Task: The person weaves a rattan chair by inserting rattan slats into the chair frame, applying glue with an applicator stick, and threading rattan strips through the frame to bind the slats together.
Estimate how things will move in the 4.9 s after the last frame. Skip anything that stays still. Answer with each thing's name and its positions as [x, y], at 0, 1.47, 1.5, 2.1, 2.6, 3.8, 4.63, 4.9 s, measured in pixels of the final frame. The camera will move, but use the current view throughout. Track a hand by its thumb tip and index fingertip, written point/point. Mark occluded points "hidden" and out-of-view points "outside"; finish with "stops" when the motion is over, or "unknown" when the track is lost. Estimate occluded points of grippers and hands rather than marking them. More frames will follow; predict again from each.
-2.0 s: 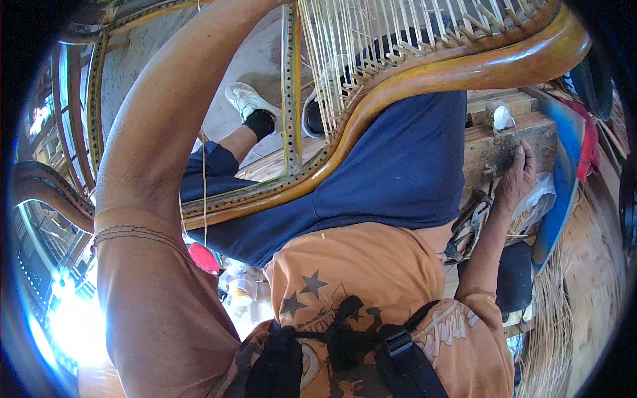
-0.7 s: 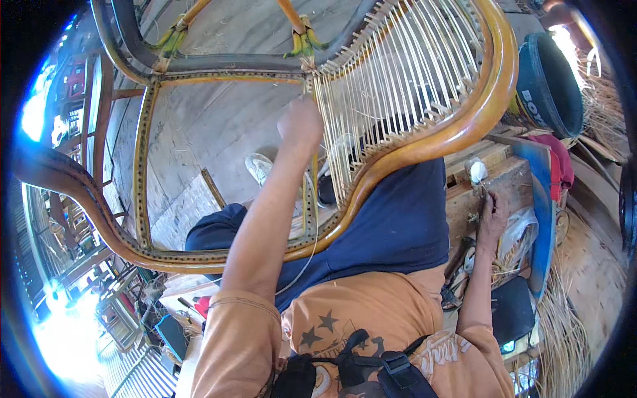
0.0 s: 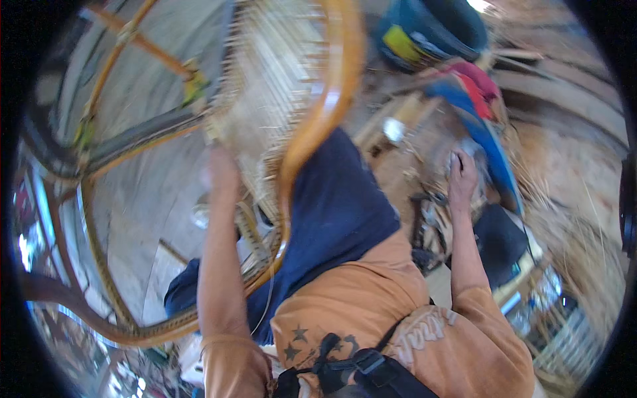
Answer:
long thin rattan strip: [272, 279] [263, 257] [263, 257] [262, 251] [264, 250] [262, 253] [263, 257] [283, 242]
small rattan peg: hidden hidden hidden hidden [459, 212] [465, 218] [458, 216] [458, 192]
left hand: [228, 151]/[225, 146] [225, 143]/[222, 139] [225, 143]/[222, 139] [227, 141]/[222, 137] [227, 141]/[223, 137] [226, 142]/[223, 140] [228, 139]/[221, 138] [239, 143]/[236, 140]
right hand: [458, 158]/[458, 152] [469, 196]/[472, 193] [469, 196]/[472, 193] [470, 185]/[471, 184] [460, 213]/[460, 213] [465, 217]/[464, 216] [456, 218]/[459, 217] [463, 204]/[462, 197]

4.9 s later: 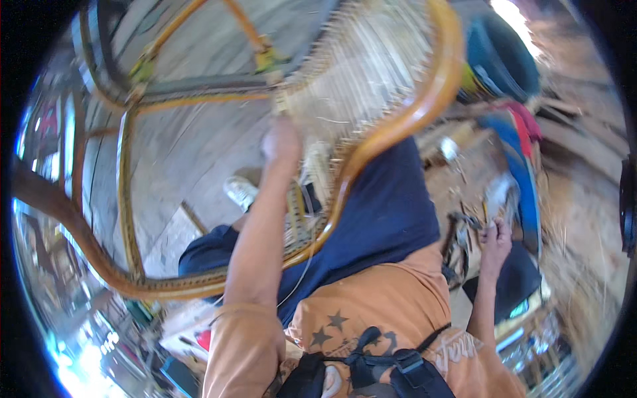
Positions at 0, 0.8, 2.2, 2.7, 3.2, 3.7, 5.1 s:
long thin rattan strip: [314, 234] [325, 211] [299, 267] [227, 163] [228, 164] [238, 164] [233, 171]
black pouch bag: [513, 279] [513, 279] [513, 279] [513, 279] [506, 282] [499, 277] [497, 275]
left hand: [291, 128]/[288, 125] [291, 118]/[293, 124] [284, 131]/[281, 118] [223, 153]/[217, 163] [222, 175]/[220, 177] [227, 170]/[225, 176] [232, 177]/[233, 181]
right hand: [490, 225]/[490, 220] [293, 93]/[297, 94] [283, 139]/[276, 122] [544, 282]/[541, 280] [505, 289]/[503, 283] [504, 282]/[499, 280] [510, 281]/[508, 278]

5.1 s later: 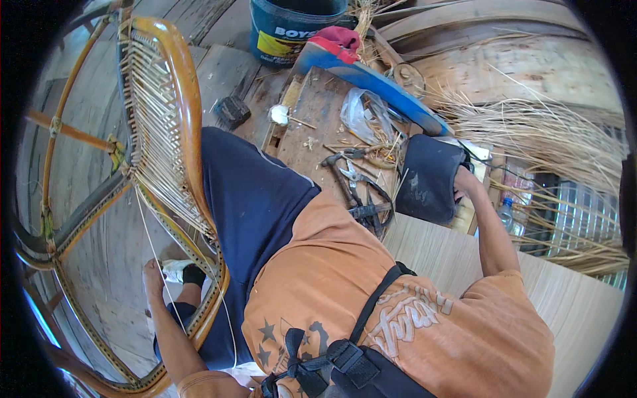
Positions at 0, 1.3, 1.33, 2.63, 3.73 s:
left hand: [156, 260]/[160, 262] [146, 252]/[148, 253] [146, 253]/[148, 253] [149, 260]/[150, 258] [142, 256]/[143, 254]
right hand: [448, 175]/[445, 173] [455, 183]/[456, 182] [457, 176]/[457, 175] [444, 157]/[439, 158] [478, 167]/[470, 170]

